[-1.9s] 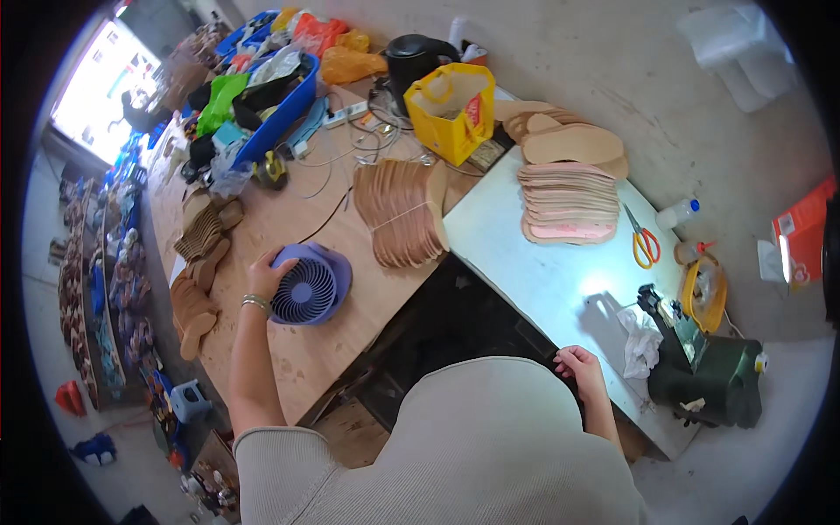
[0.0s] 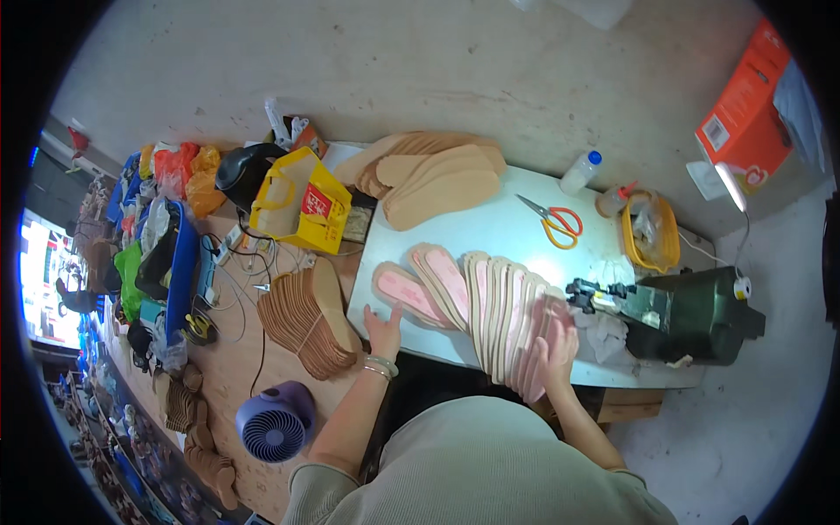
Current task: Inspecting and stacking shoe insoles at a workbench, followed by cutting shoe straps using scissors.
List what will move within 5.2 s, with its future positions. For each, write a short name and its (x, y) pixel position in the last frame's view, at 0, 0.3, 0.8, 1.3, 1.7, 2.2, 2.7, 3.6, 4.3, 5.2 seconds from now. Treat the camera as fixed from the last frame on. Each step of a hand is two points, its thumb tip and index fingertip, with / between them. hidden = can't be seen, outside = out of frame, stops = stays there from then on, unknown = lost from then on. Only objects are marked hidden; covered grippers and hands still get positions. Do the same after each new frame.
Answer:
stack of pink and tan insoles: (496, 315) (501, 316) (498, 324) (557, 330) stops
pink insole with tan edge: hidden hidden (541, 334) (541, 338) (580, 318) (617, 304) (612, 307) (603, 277) (591, 280) (598, 331)
left hand: (400, 300)/(371, 294) (441, 290)/(415, 264) (476, 301)/(468, 282) (523, 337)/(526, 338) (558, 305)/(559, 309) (592, 284)/(588, 280) (587, 256)/(580, 262) (590, 280)/(594, 263) (585, 273)/(580, 261) (587, 293)/(581, 274)
right hand: (540, 338)/(556, 321) (517, 357)/(540, 329) (514, 355)/(542, 324) (518, 356)/(518, 335) (557, 331)/(573, 309) (598, 322)/(607, 308) (601, 381)/(591, 371) (589, 309)/(577, 311) (594, 293)/(582, 304) (573, 344)/(559, 346)

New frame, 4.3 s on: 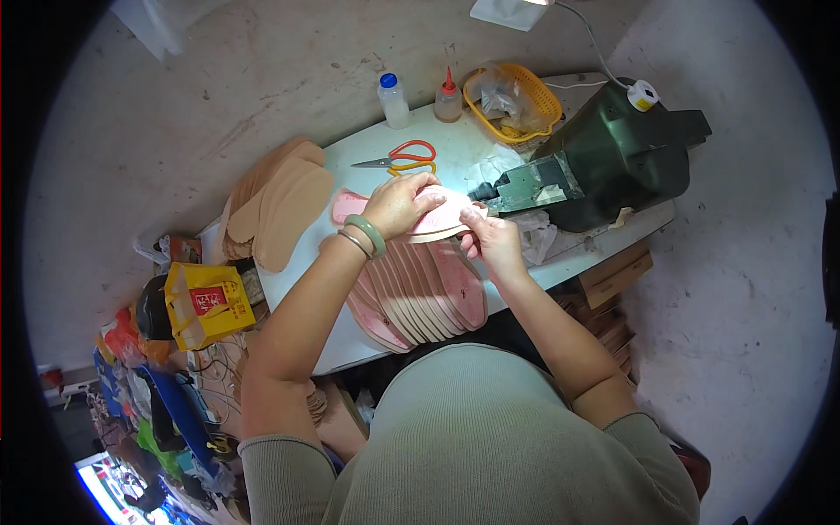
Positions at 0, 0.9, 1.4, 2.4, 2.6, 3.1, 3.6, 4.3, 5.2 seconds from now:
pink insole with tan edge: (413, 217) (463, 262) (462, 234) (419, 195) (411, 217) (469, 261) (435, 241) (297, 311) (297, 311)
pink insole with tan edge: hidden hidden hidden hidden hidden hidden hidden (416, 276) (459, 215)
left hand: (441, 198)/(434, 187) (457, 215)/(443, 199) (444, 187)/(424, 183) (455, 199)/(454, 191) (453, 199)/(451, 190) (460, 205)/(445, 193) (412, 183)/(407, 177) (416, 281)/(429, 283) (452, 193)/(449, 192)
right hand: (465, 210)/(461, 229) (480, 273)/(471, 282) (491, 268)/(483, 274) (466, 217)/(456, 234) (475, 215)/(464, 232) (484, 306)/(473, 302) (478, 269)/(470, 262) (440, 301)/(433, 264) (492, 267)/(480, 265)

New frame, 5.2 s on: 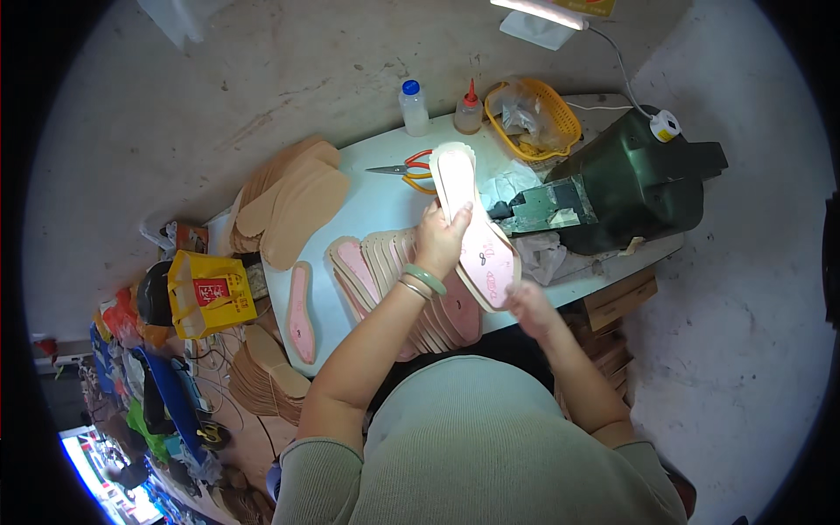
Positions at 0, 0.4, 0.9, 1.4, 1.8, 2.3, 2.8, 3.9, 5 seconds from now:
pink insole with tan edge: (472, 230) (458, 218) (423, 216) (432, 237) (454, 284) (478, 266) (472, 226) (451, 280) (311, 309)
left hand: (468, 207)/(464, 206) (477, 217)/(472, 185) (463, 211)/(461, 198) (460, 215)/(454, 206) (467, 231)/(459, 216) (471, 215)/(451, 207) (435, 174)/(419, 176) (469, 224)/(458, 206) (311, 269)/(300, 261)
right hand: (501, 285)/(490, 282) (484, 256)/(469, 266) (480, 235)/(468, 248) (486, 231)/(479, 247) (490, 242)/(483, 261) (496, 277)/(484, 288) (506, 282)/(488, 286) (490, 280)/(476, 289) (472, 298)/(474, 275)

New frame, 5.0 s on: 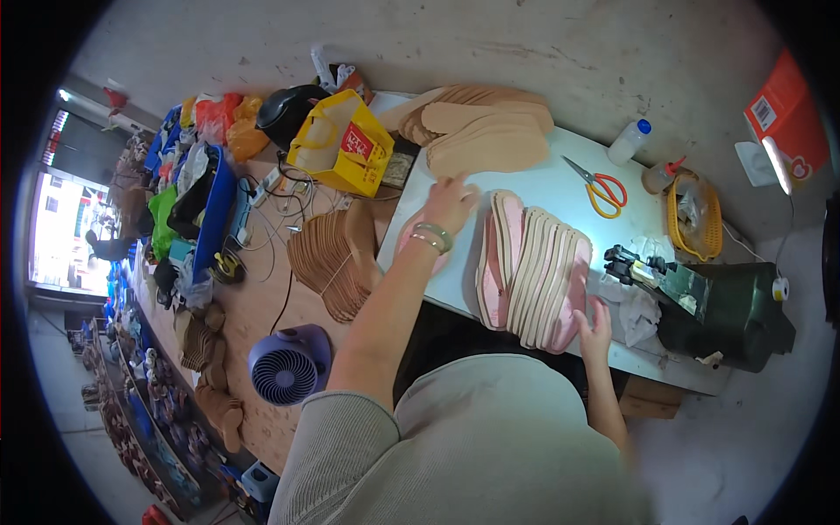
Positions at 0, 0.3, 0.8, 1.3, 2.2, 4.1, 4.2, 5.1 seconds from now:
pink insole with tan edge: (575, 286) (574, 283) (582, 277) (615, 273) (612, 233) (622, 273) (623, 272) (591, 229)
left hand: (478, 195)/(470, 181) (518, 268)/(509, 256) (574, 295)/(573, 301) (621, 266)/(618, 254) (635, 247)/(637, 238) (633, 217)/(620, 211) (632, 213)/(618, 208) (637, 248)/(637, 242)
right hand: (577, 314)/(589, 298) (556, 317)/(580, 293) (577, 307)/(579, 283) (622, 290)/(636, 271) (636, 276)/(623, 282) (637, 298)/(624, 302) (636, 304)/(621, 306) (639, 276)/(623, 280)

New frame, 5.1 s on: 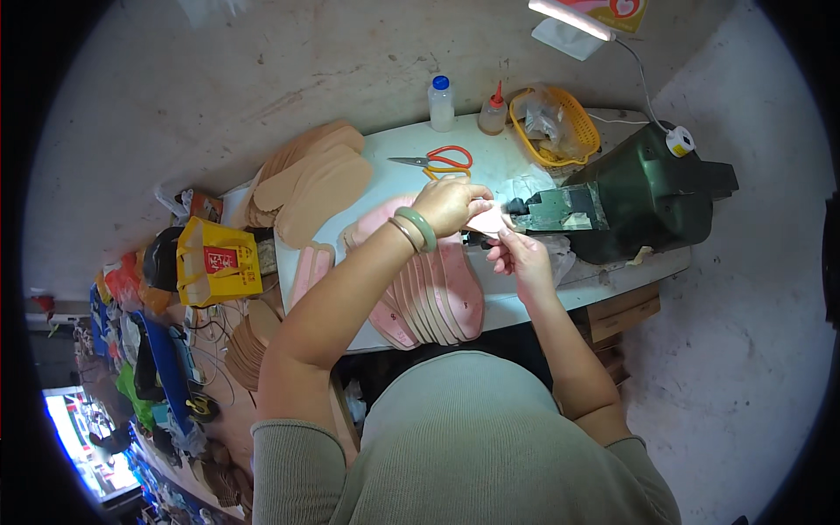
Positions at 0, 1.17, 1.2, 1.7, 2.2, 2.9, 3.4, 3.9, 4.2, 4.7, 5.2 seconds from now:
purple desk fan: (266, 457) (266, 457) (266, 457) (285, 465) (288, 456) (294, 452) (275, 447) stops
pink insole with tan edge: (433, 217) (420, 280) (405, 284) (344, 293) stops
pink insole with tan edge: hidden hidden hidden hidden hidden hidden (446, 270) (446, 272) (438, 280) (465, 253) (488, 219)
left hand: (486, 206)/(487, 199) (375, 275)/(356, 259) (352, 302)/(333, 286) (275, 474)/(255, 471) (275, 466)/(261, 467) (279, 461)/(265, 454) (319, 359)/(314, 343) (443, 274)/(441, 273) (441, 286)/(450, 286) (464, 237)/(465, 231) (479, 187)/(467, 178)
right hand: (505, 231)/(492, 243) (448, 291)/(443, 293) (434, 292)/(430, 294) (367, 303)/(366, 305) (367, 308)/(366, 308) (365, 313)/(363, 312) (403, 300)/(398, 278) (451, 299)/(463, 264) (450, 306)/(444, 277) (476, 266)/(480, 239) (502, 282)/(487, 283)

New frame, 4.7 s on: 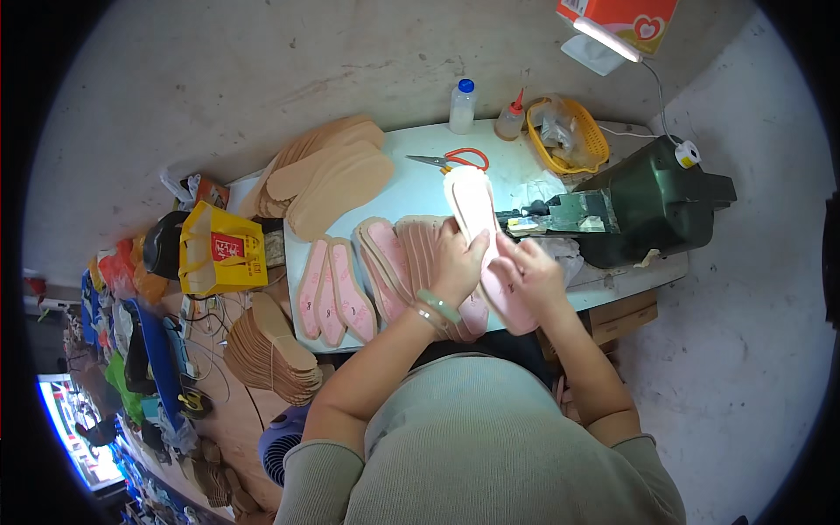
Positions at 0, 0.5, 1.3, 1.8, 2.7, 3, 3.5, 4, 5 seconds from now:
pink insole with tan edge: (488, 249) (509, 218) (470, 201) (475, 232) (511, 237) (511, 216) (474, 191) (483, 274) (420, 277)
left hand: (485, 236)/(484, 230) (500, 188)/(486, 179) (503, 203)/(500, 190) (500, 212)/(492, 202) (496, 185)/(477, 182) (483, 163)/(460, 157) (509, 207)/(507, 200) (509, 214)/(498, 198) (397, 302)/(391, 290)
right hand: (497, 263)/(502, 237) (520, 280)/(504, 281) (516, 231)/(506, 239) (526, 229)/(518, 241) (535, 256)/(528, 265) (530, 270)/(514, 268) (517, 225)/(504, 238) (513, 278)/(498, 283) (454, 288)/(446, 284)

